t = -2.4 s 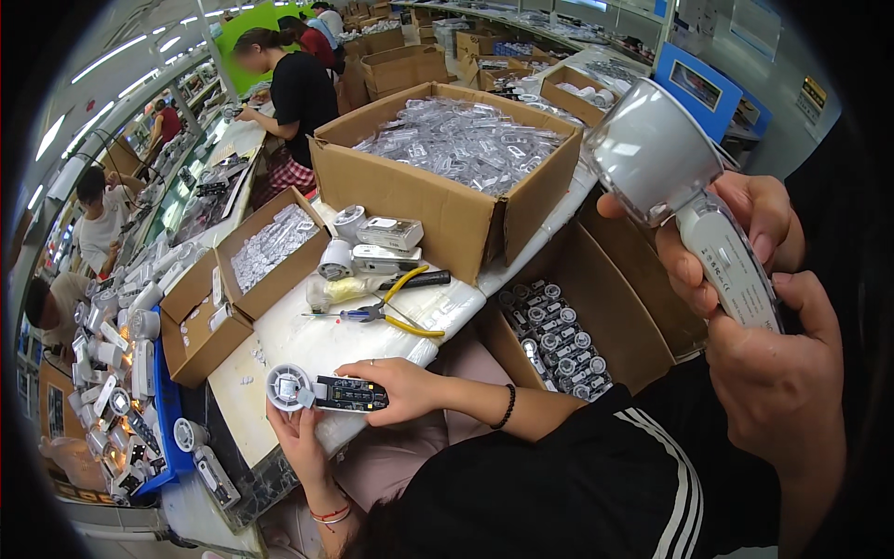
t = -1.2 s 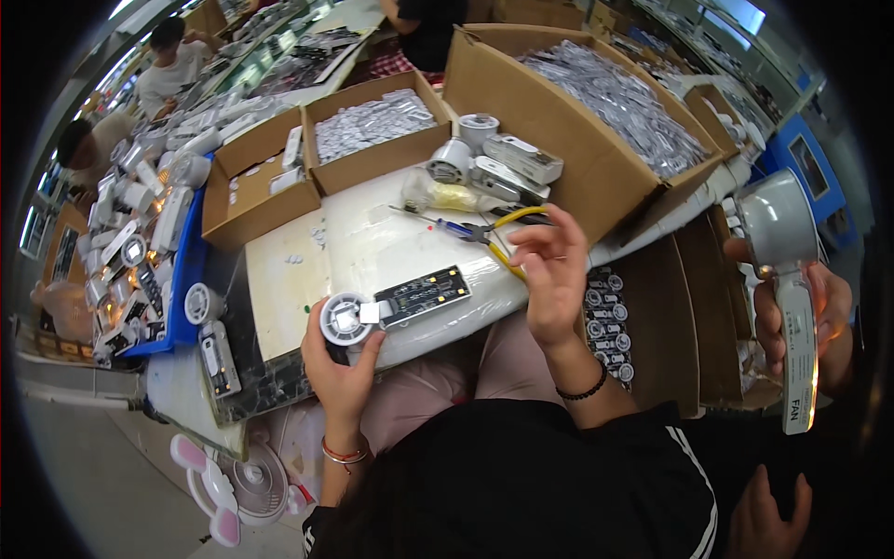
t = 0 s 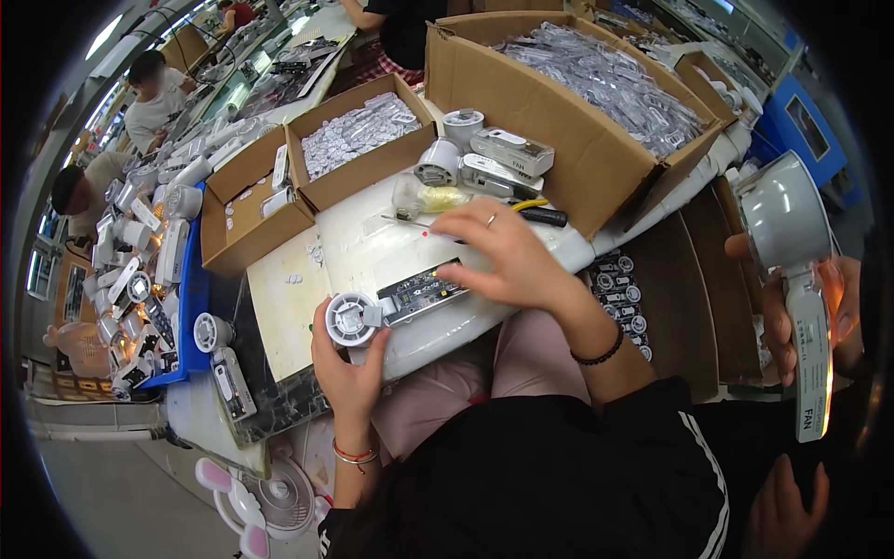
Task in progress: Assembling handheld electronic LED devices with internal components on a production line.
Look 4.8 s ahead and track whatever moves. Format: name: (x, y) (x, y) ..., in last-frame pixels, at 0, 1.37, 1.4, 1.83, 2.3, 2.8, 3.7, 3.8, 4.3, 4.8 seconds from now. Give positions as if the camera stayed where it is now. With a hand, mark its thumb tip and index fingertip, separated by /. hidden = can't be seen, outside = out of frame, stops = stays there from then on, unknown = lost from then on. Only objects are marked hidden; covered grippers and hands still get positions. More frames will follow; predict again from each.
clear plastic handle cover: hidden hidden hidden hidden (638, 109) (517, 282) (497, 305) (495, 314) (495, 323) (499, 310)
left hand: (384, 328)/(332, 297) (376, 329)/(327, 300) (378, 329)/(328, 299) (367, 327)/(313, 302) (314, 390)/(309, 378) (337, 373)/(326, 351) (498, 442)/(455, 452) (504, 462)/(462, 468) (423, 515)/(476, 522) (418, 426)/(394, 396)
right hand: (447, 273)/(440, 228) (663, 100)/(661, 95) (664, 101)/(662, 94) (644, 71)/(640, 64) (650, 79)/(597, 69) (548, 228)/(474, 257) (504, 302)/(471, 281) (505, 311)/(472, 290) (505, 319)/(472, 297) (513, 298)/(475, 287)

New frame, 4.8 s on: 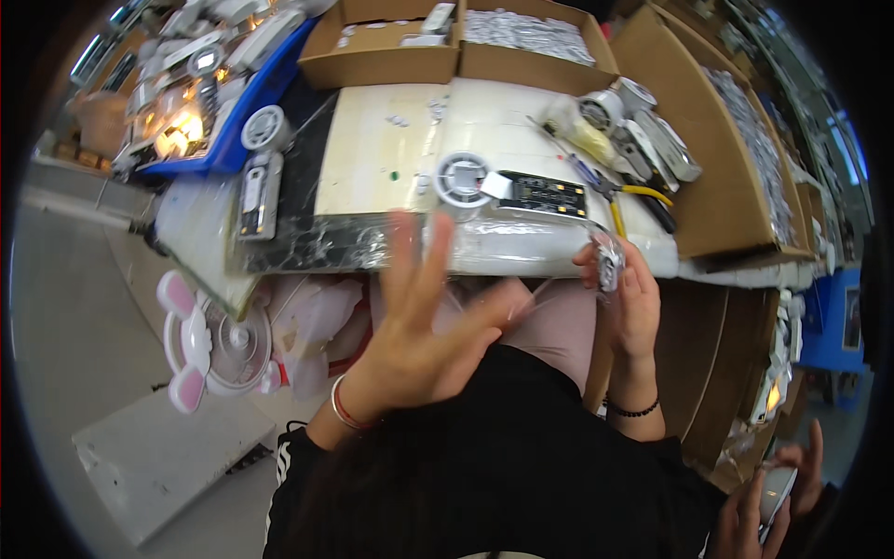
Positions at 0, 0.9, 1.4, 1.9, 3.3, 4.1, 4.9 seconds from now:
white handheld fan with circuit board: (508, 189) (508, 189) (508, 189) (508, 189) (508, 189) (506, 179) (587, 258)
clear plastic handle cover: (606, 266) (511, 306) (481, 261) (498, 255) (520, 255) (526, 248) (512, 252)
small white plastic buttons: (397, 120) (397, 120) (389, 130) (481, 84) (530, 258) hidden hidden
left hand: (483, 337)/(495, 289) (485, 342)/(495, 263) (472, 298)/(449, 242) (489, 294)/(466, 242) (508, 288)/(493, 234) (502, 273)/(488, 213) (512, 265)/(518, 241)
right hand: (631, 263)/(591, 232) (528, 248)/(519, 304) (395, 128)/(408, 110) (490, 83)/(472, 78) (561, 274)/(547, 258) (529, 214)/(530, 164) (568, 312)/(591, 262)

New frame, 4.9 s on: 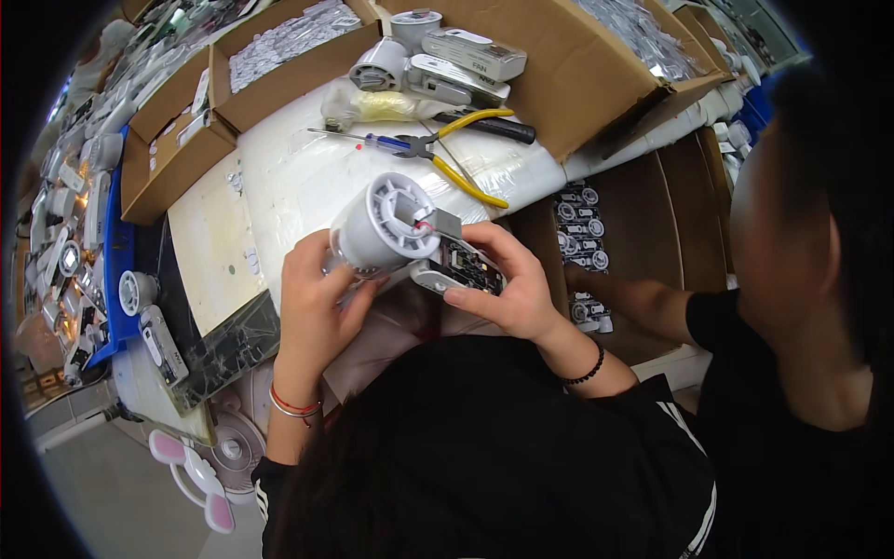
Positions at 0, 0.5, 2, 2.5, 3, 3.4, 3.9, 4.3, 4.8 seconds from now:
white handheld fan with circuit board: (426, 245) (432, 161) (310, 271) (319, 268) (327, 272) (320, 272) (327, 281) (288, 289) (336, 245)
clear plastic handle cover: (366, 273) (369, 253) hidden hidden hidden hidden hidden hidden (368, 293)
left hand: (375, 283)/(365, 259) (371, 271)/(356, 242) (265, 241)/(290, 228) (271, 245)/(301, 236) (287, 250)/(301, 233) (271, 216)/(302, 231) (277, 252)/(302, 261) (191, 274)/(239, 272) (394, 314)/(327, 221)
right hand: (447, 302)/(449, 234) (452, 227)/(463, 162) (367, 279)/(335, 223) (373, 280)/(342, 226) (371, 283)/(343, 228) (346, 293)/(337, 234) (345, 308)/(340, 246) (346, 302)/(315, 233) (367, 268)/(333, 237)

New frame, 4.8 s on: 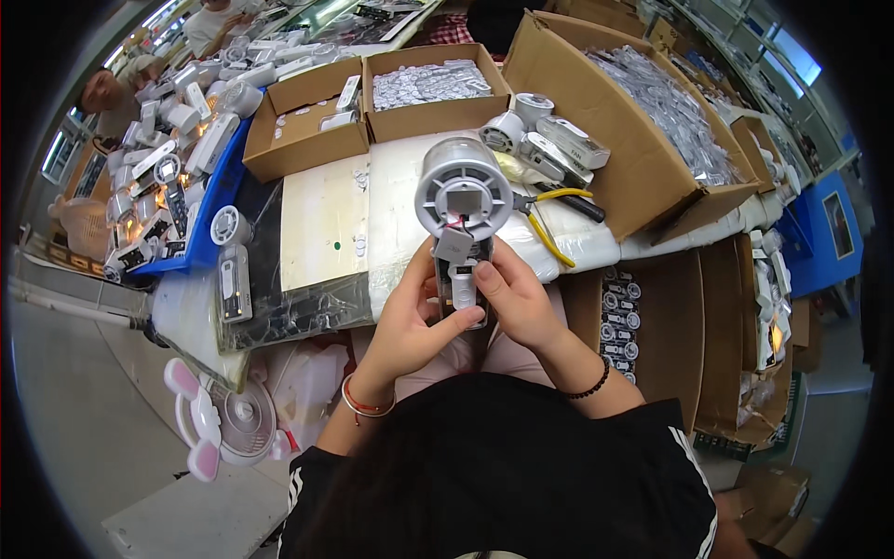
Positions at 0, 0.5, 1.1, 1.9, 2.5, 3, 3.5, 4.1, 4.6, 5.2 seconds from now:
white handheld fan with circuit board: (460, 240) (476, 253) (453, 233) (465, 241) (462, 245) stops
left hand: (476, 312)/(443, 228) (476, 323)/(451, 250) (465, 303)/(446, 237) (476, 314)/(459, 251) (479, 316)/(460, 248) (479, 319)/(463, 252) (480, 319)/(463, 253) (481, 316)/(465, 254) (482, 314)/(467, 258) (476, 309)/(466, 262)
right hand: (475, 265)/(449, 240) (474, 301)/(466, 241) (459, 282)/(452, 225) (466, 288)/(462, 232) (467, 300)/(465, 234) (473, 300)/(459, 245) (475, 301)/(461, 244) (474, 299)/(461, 244) stops

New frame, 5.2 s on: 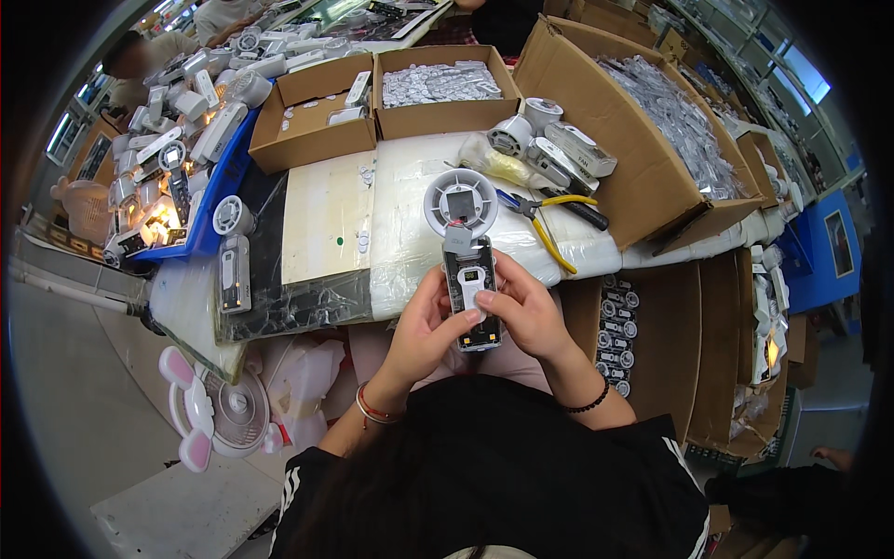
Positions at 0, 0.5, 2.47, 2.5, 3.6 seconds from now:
white handheld fan with circuit board: (467, 253) (466, 260) (482, 256) (491, 257) (648, 255)
clear plastic handle cover: (472, 292) (473, 301) (489, 296) (497, 296) (636, 288)
left hand: (476, 313)/(469, 265) (470, 314)/(464, 262) (494, 318)/(491, 263) (499, 320)/(498, 265) (478, 315)/(496, 301)
right hand: (478, 297)/(466, 248) (479, 310)/(473, 248) (487, 304)/(485, 249) (495, 305)/(494, 250) (638, 293)/(635, 241)

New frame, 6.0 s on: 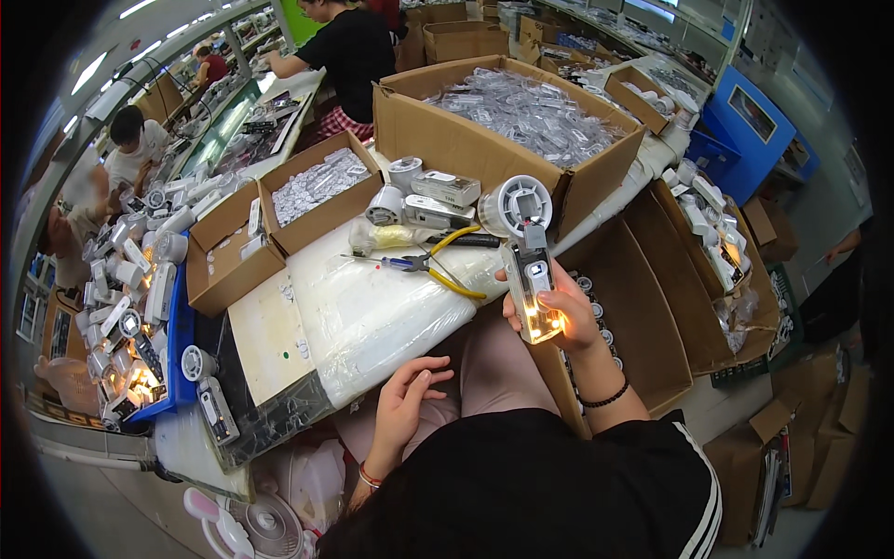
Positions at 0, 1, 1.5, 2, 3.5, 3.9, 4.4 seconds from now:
white handheld fan with circuit board: (528, 256) (578, 237) (570, 239) (496, 288) (460, 306) (458, 306) (420, 302)
clear plastic handle cover: (536, 291) (588, 275) (581, 279) (503, 324) (471, 339) (470, 339) (436, 330)
right hand: (544, 292)/(513, 251) (597, 268)/(558, 234) (601, 268)/(555, 236) (505, 293)/(483, 284) (465, 338)/(458, 298) (464, 341)/(454, 298) (438, 337)/(420, 297)

